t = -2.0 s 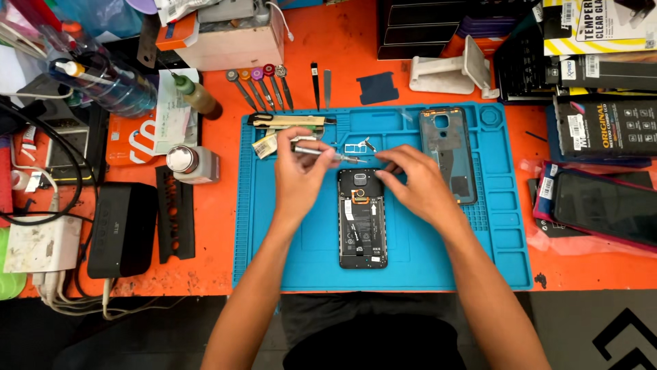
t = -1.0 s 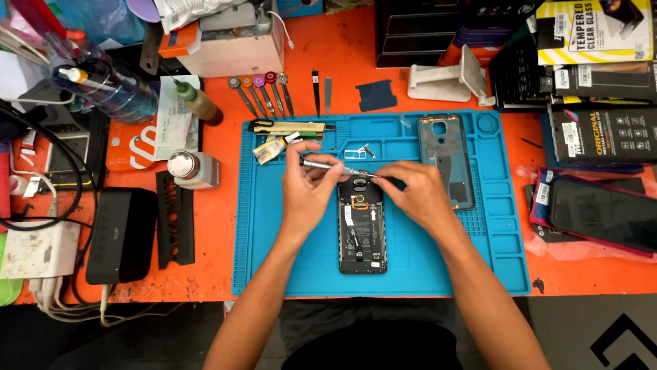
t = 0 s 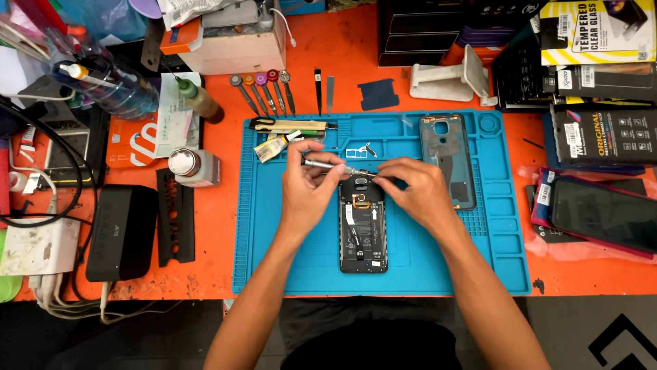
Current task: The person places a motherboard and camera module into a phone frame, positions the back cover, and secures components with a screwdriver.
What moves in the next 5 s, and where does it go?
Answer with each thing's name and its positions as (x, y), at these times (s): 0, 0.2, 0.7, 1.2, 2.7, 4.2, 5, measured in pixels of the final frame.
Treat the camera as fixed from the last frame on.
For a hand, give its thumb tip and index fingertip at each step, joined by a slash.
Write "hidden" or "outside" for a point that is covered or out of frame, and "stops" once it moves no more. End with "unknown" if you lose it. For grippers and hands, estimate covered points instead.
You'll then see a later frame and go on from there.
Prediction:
left hand: (342, 168)/(321, 148) (341, 169)/(321, 149) (347, 170)/(327, 148) (337, 167)/(316, 146) (356, 183)/(372, 175) (355, 186)/(362, 165) (337, 170)/(316, 153)

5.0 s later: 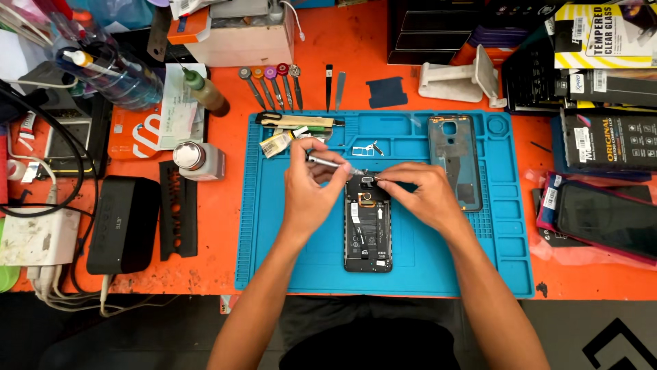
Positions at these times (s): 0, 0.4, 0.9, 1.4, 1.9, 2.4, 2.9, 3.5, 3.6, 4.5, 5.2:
silver precision screwdriver: (337, 165) (347, 169) (365, 167) (370, 168) hidden hidden hidden hidden hidden (320, 163) (329, 171)
left hand: (345, 167)/(325, 150) (358, 173)/(341, 150) (371, 170)/(368, 145) (375, 170)/(377, 146) (379, 176)/(393, 156) (383, 170)/(390, 162) (380, 164)/(378, 159) (375, 169)/(386, 160) (384, 171)/(387, 158) (327, 163)/(302, 138) (337, 171)/(307, 148)
right hand: (382, 182)/(374, 179) (382, 182)/(375, 179) (387, 194)/(384, 170) (385, 196)/(384, 171) (385, 197)/(382, 175) (384, 194)/(383, 177) (383, 196)/(383, 175) (380, 196)/(383, 176) (380, 196)/(385, 177) (380, 170)/(377, 163) (391, 184)/(403, 172)

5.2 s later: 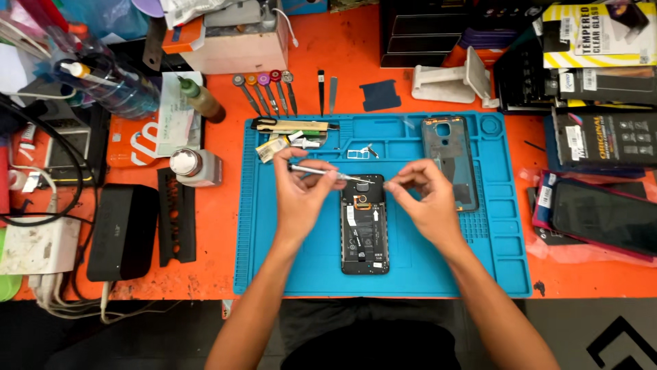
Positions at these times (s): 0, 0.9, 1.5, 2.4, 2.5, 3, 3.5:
left hand: (334, 174)/(304, 152) (347, 180)/(317, 160) (328, 166)/(295, 142) (328, 173)/(301, 146) (335, 177)/(311, 150) (345, 185)/(330, 158) (371, 192)/(387, 175)
right hand: (388, 186)/(399, 174) (381, 186)/(390, 166) (375, 207)/(369, 197) (371, 218)/(364, 213) (371, 219)/(365, 213) (372, 219)/(366, 215) (372, 221)/(371, 218)

